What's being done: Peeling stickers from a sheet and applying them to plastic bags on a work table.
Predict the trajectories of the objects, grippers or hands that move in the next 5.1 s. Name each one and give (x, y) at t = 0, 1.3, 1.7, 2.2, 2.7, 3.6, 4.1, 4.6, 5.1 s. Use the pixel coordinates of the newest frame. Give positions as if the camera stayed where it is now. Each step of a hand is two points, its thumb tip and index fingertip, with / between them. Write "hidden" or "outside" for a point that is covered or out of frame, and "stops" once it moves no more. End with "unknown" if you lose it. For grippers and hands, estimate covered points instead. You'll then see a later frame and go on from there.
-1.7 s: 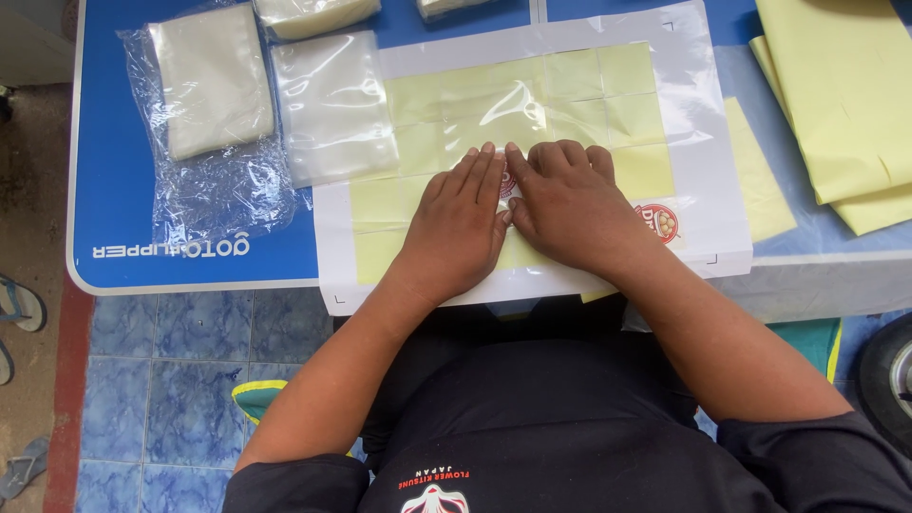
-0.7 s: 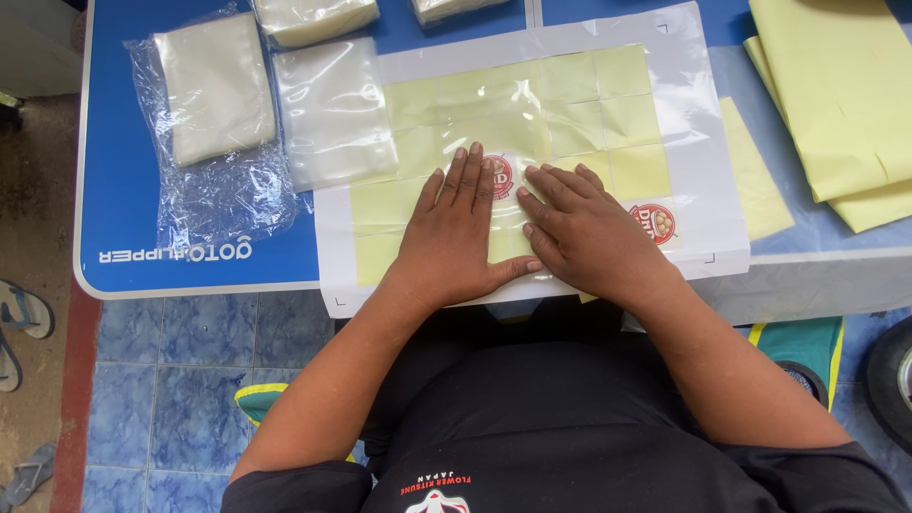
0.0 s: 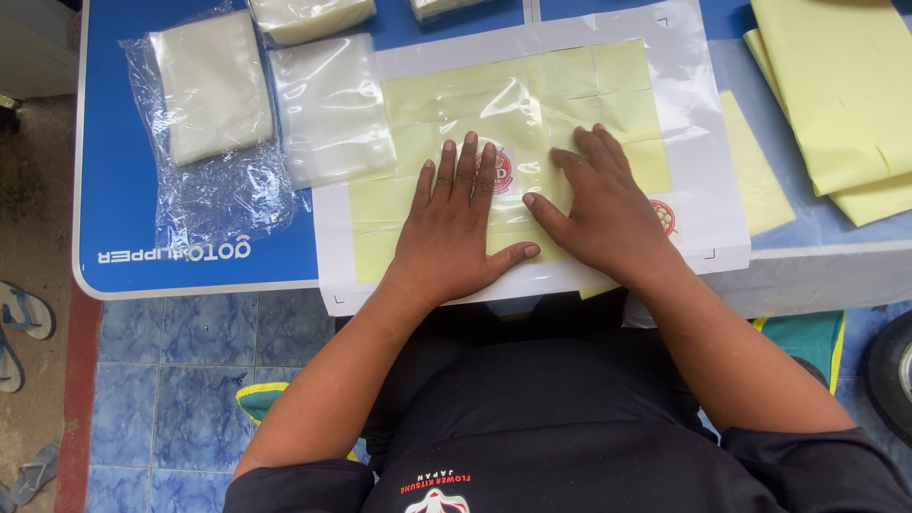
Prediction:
red logo sticker: (660, 218) (660, 218) (660, 218) (660, 218) (660, 218) (660, 218) (660, 218) (660, 218) (639, 186)
left hand: (543, 251)/(491, 151) (519, 205)/(471, 133) (518, 202)/(471, 133) (512, 203)/(468, 127) (505, 197)/(469, 123) (598, 236)/(587, 172) (603, 234)/(586, 172) stops
right hand: (529, 201)/(558, 154) outside outside (621, 106)/(623, 93) (618, 237)/(603, 157) (615, 211)/(606, 177) (618, 198)/(609, 180) (617, 187)/(612, 179) (608, 211)/(608, 176)

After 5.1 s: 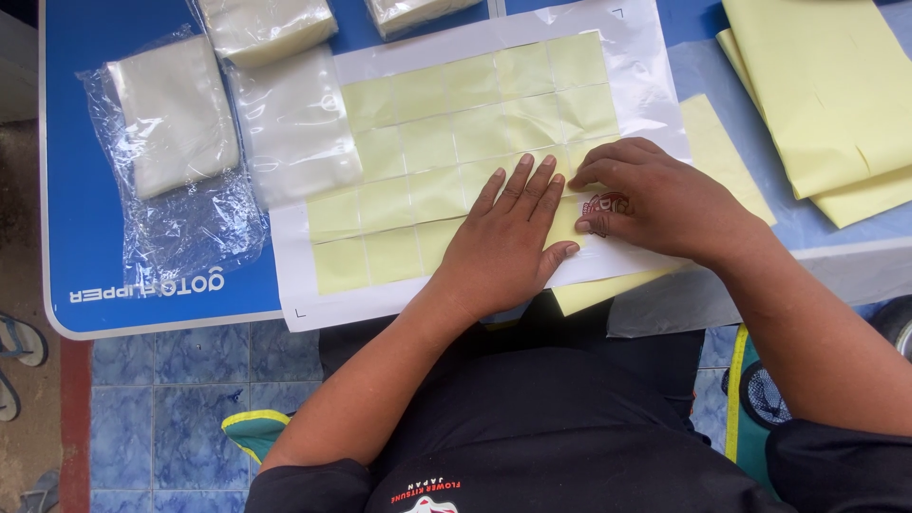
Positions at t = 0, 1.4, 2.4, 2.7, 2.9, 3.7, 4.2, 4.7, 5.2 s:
red logo sticker: (604, 208) (598, 214) (595, 213) (593, 213) (593, 222) (626, 186) (572, 148) (475, 186) (456, 247)
left hand: (577, 244)/(557, 181) (578, 243)/(556, 179) (580, 246)/(558, 182) (580, 246)/(559, 181) (580, 247)/(564, 178) (586, 260)/(573, 175) (552, 203)/(537, 166) (449, 172)/(460, 170) (459, 207)/(475, 202)
right hand: (583, 225)/(582, 188) (588, 212)/(587, 188) (583, 212)/(588, 190) (585, 214)/(589, 191) (584, 208)/(593, 190) (645, 148)/(651, 150) (629, 133)/(625, 139) (541, 201)/(544, 194) (522, 237)/(523, 233)

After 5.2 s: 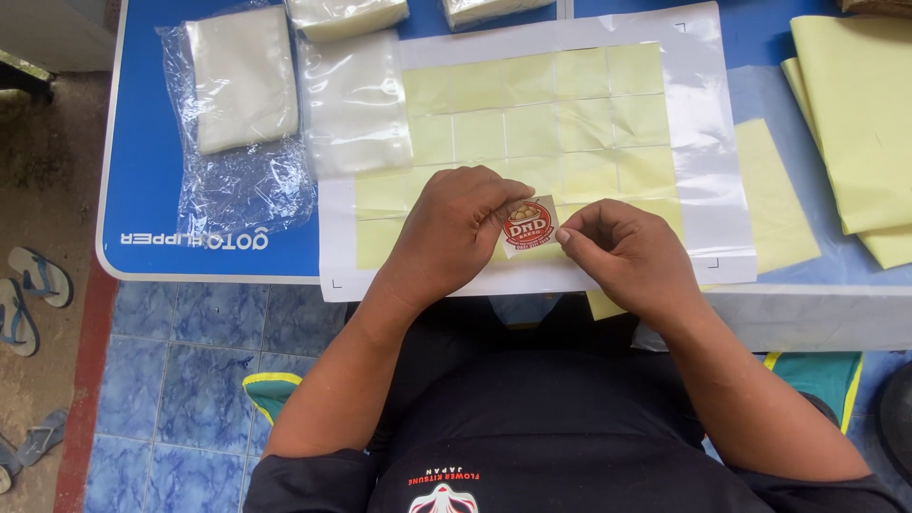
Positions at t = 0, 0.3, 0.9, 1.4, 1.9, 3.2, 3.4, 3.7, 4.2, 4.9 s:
red logo sticker: (529, 225) (537, 202) (587, 154) (604, 144) (596, 150) (531, 181) stops
clear plastic bag: hidden (355, 111) (355, 102) (463, 139) (520, 158) stops
left hand: (513, 197)/(529, 194) (497, 185)/(510, 154) (394, 172)/(389, 142) (503, 211)/(497, 182) (559, 240)/(555, 210) (501, 167)/(502, 169) stops
right hand: (566, 236)/(567, 232) (578, 219)/(577, 223) (619, 175)/(615, 179) (636, 171)/(629, 176) (629, 172)/(626, 175) (569, 193)/(573, 200) stops

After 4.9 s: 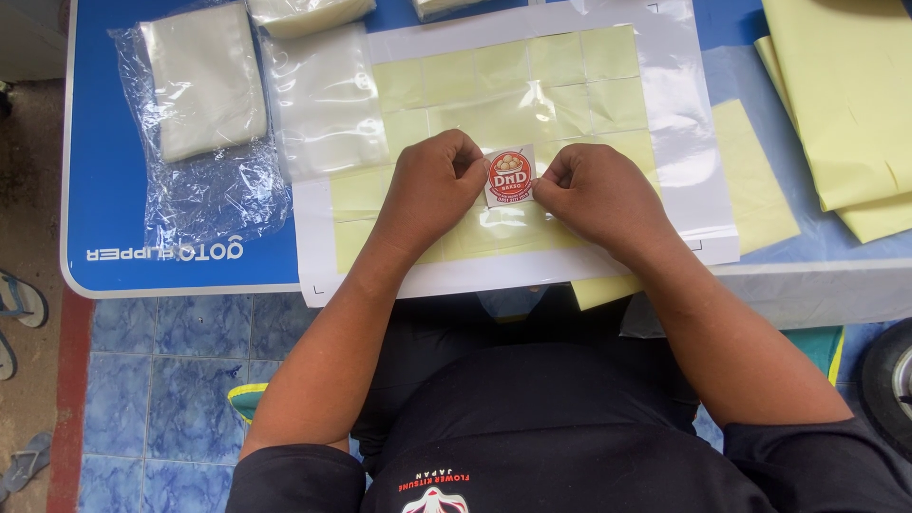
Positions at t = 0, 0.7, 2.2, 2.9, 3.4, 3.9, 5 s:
red logo sticker: (509, 175) (508, 176) (508, 180) (506, 178) (506, 178) (506, 178) (593, 32)
clear plastic bag: (497, 148) (497, 148) (497, 148) (497, 148) (497, 148) (497, 148) outside
left hand: (479, 162)/(479, 166) (479, 168)/(477, 170) (495, 209)/(498, 192) (540, 249)/(491, 171) (533, 251)/(520, 172) (541, 249)/(541, 183) (544, 271)/(502, 163)
right hand: (542, 186)/(551, 192) (541, 186)/(551, 191) (542, 197)/(535, 160) (527, 202)/(520, 152) (528, 204)/(541, 159) (545, 210)/(559, 161) (654, 3)/(641, 30)

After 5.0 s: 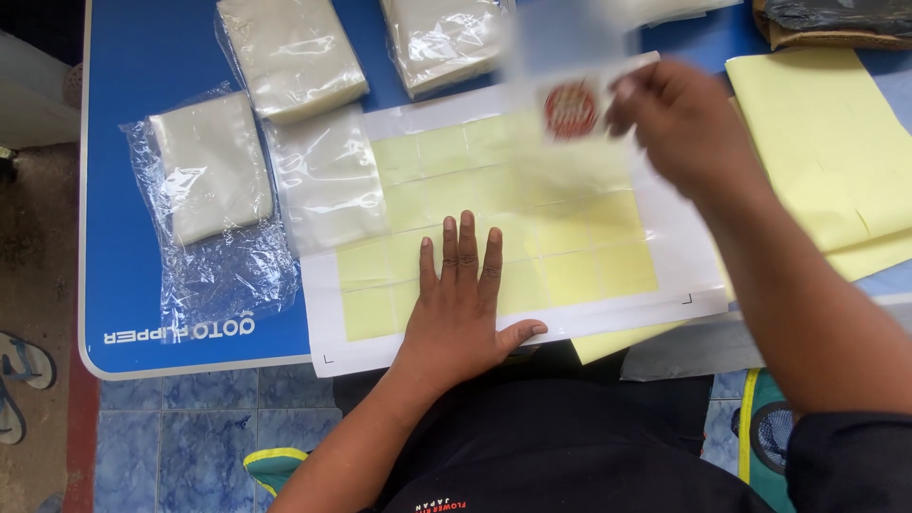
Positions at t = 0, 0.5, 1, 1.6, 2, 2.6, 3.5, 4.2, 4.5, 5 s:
yellow and white sticker sheet: (506, 214) (506, 214) (502, 218) (503, 197) (593, 173) (554, 171) stops
loose stack of clear plastic bags: (326, 180) (326, 180) (326, 180) (326, 180) (326, 180) (383, 161) (391, 179) (457, 160) (456, 160) (425, 205)
left hand: (542, 327)/(495, 231) (543, 328)/(502, 235) (537, 359)/(523, 266) (509, 300)/(527, 276) (512, 312)/(484, 248) (393, 168)/(307, 147) (357, 126)/(339, 111) (439, 191)/(443, 165) (450, 189)/(447, 169) (386, 188)/(405, 170)

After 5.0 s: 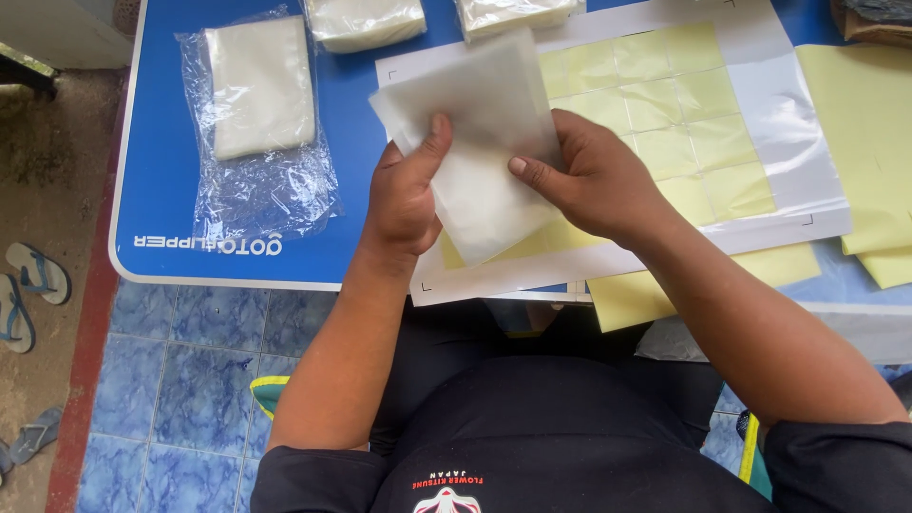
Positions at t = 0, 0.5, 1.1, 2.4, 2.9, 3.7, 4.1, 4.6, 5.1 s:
loose stack of clear plastic bags: (475, 143) (447, 148) (444, 195) (569, 138) (592, 153) (596, 178) (605, 167) (585, 156) (571, 164)
pack of bags in crinkled wrapper: (261, 107) (261, 107) (261, 107) (285, 124) (346, 151) (339, 149) (341, 151) stops
left hand: (443, 113)/(463, 100) (398, 140)/(427, 107) (400, 153)/(421, 140) (323, 202)/(323, 191) (447, 226)/(439, 197) (404, 209)/(405, 221) (410, 231)/(415, 219) (417, 241)/(411, 225) (414, 224)/(411, 220)
right hand: (515, 162)/(513, 151) (515, 202)/(510, 196) (491, 230)/(486, 201) (600, 170)/(598, 156) (628, 187)/(624, 162) (631, 206)/(628, 183) (633, 193)/(633, 177) (617, 180)/(685, 130) (468, 275)/(451, 249)

